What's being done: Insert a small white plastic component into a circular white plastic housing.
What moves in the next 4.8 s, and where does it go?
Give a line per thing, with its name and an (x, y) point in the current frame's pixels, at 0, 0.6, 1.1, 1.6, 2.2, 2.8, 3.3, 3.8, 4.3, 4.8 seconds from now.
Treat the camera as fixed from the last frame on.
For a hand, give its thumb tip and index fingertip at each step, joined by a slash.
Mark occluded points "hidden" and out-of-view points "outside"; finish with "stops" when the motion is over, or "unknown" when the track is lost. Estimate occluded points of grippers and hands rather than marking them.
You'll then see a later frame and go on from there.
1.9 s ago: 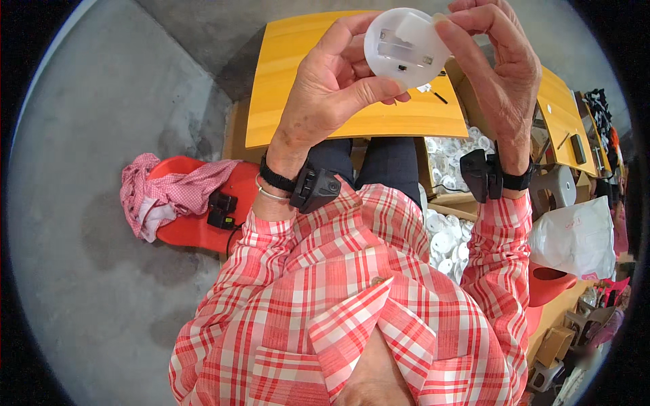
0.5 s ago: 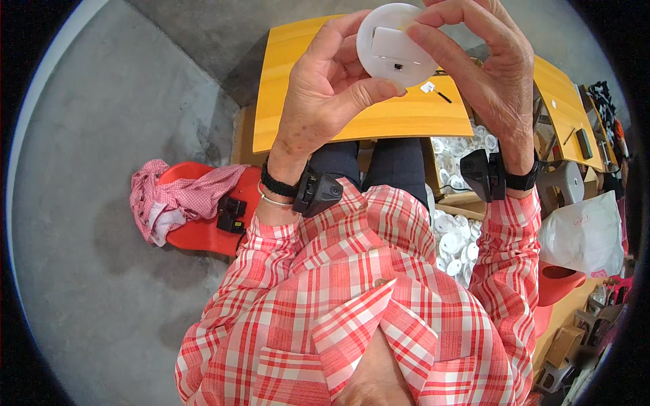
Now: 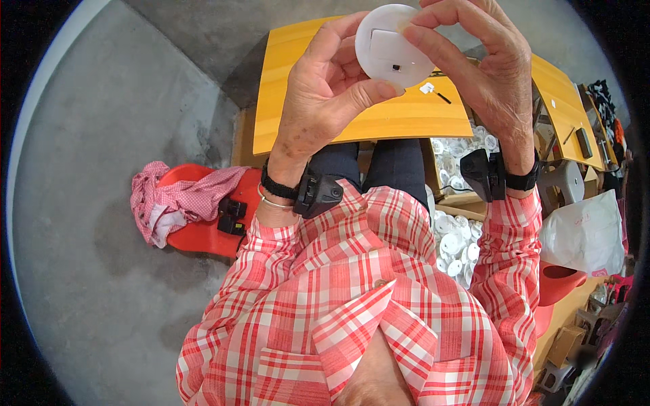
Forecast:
round white plastic housing: (395, 46) (392, 45) (380, 38) (378, 45) (373, 45) (380, 49) (383, 54) (382, 63) (389, 89) (490, 147)
small white plastic cover: (392, 45) (388, 44) (381, 39) (377, 45) (373, 46) (379, 50) (383, 55) (383, 63) (389, 90) hidden
left hand: (398, 92)/(377, 20) (386, 67)/(376, 21) (363, 38)/(359, 22) (384, 47)/(376, 32) (377, 30)/(373, 23) (372, 36)/(376, 27) (379, 58)/(374, 35) (373, 52)/(377, 45) (388, 87)/(386, 74) (355, 95)/(351, 92)
right hand: (408, 32)/(427, 23) (405, 33)/(427, 27) (402, 56)/(410, 29) (398, 52)/(400, 30) (394, 57)/(392, 31) (400, 54)/(393, 36) (394, 61)/(397, 44) (422, 58)/(394, 49) (404, 93)/(400, 87) (495, 155)/(491, 155)

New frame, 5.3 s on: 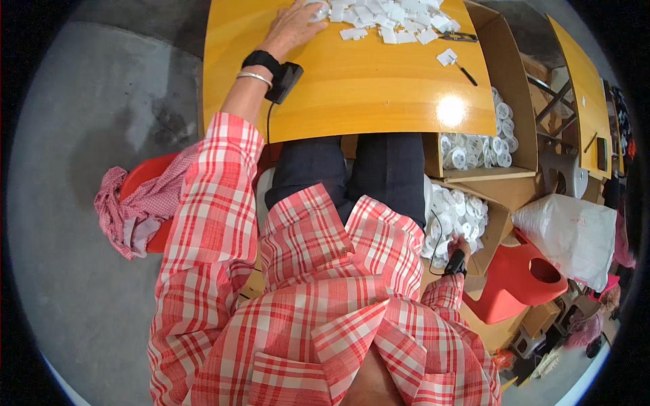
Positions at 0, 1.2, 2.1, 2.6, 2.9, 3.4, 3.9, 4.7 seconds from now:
round white plastic housing: (317, 10) (309, 41) (321, 55) (349, 75) (367, 91) (360, 101) (356, 79) (375, 84)
small white plastic cover: (353, 33) (368, 63) (347, 124) (369, 105) (387, 95) (356, 107) (346, 114) (365, 158)
left hand: (325, 21)/(317, 0) (278, 44)/(302, 32) (286, 49)/(322, 38) (330, 73)/(332, 34) (335, 83)/(354, 38) (331, 101)/(355, 47) (355, 99)/(341, 30) (367, 105)/(353, 33)
right hand: (464, 232)/(458, 235) (388, 76)/(383, 63) (366, 122)/(362, 118) (388, 80)/(377, 79) (401, 72)/(397, 66) (383, 66)/(377, 52) (392, 50)/(381, 35) (402, 48)/(414, 45)

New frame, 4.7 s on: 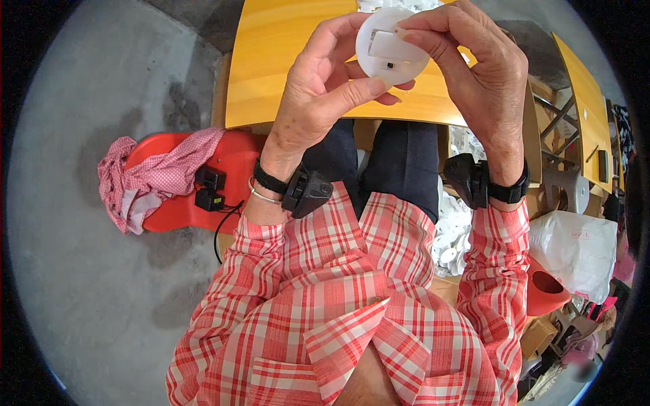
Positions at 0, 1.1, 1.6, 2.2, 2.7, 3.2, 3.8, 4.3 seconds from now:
round white plastic housing: (392, 47) (386, 47) (421, 10) outside (481, 0) outside (472, 15) (422, 46)
small white plastic cover: (391, 46) (383, 46) (422, 11) outside (482, 3) outside (474, 16) (423, 46)
left hand: (383, 80)/(373, 21) (376, 49)/(374, 16) (419, 12)/outside outside outside outside (488, 24)/outside (432, 45)/(429, 23)
right hand: (415, 28)/(424, 24) (413, 44)/(411, 27) (451, 31)/(455, 3) (490, 30)/outside (505, 20)/(520, 12) (552, 25)/outside (518, 12)/(494, 5) (435, 55)/(438, 44)

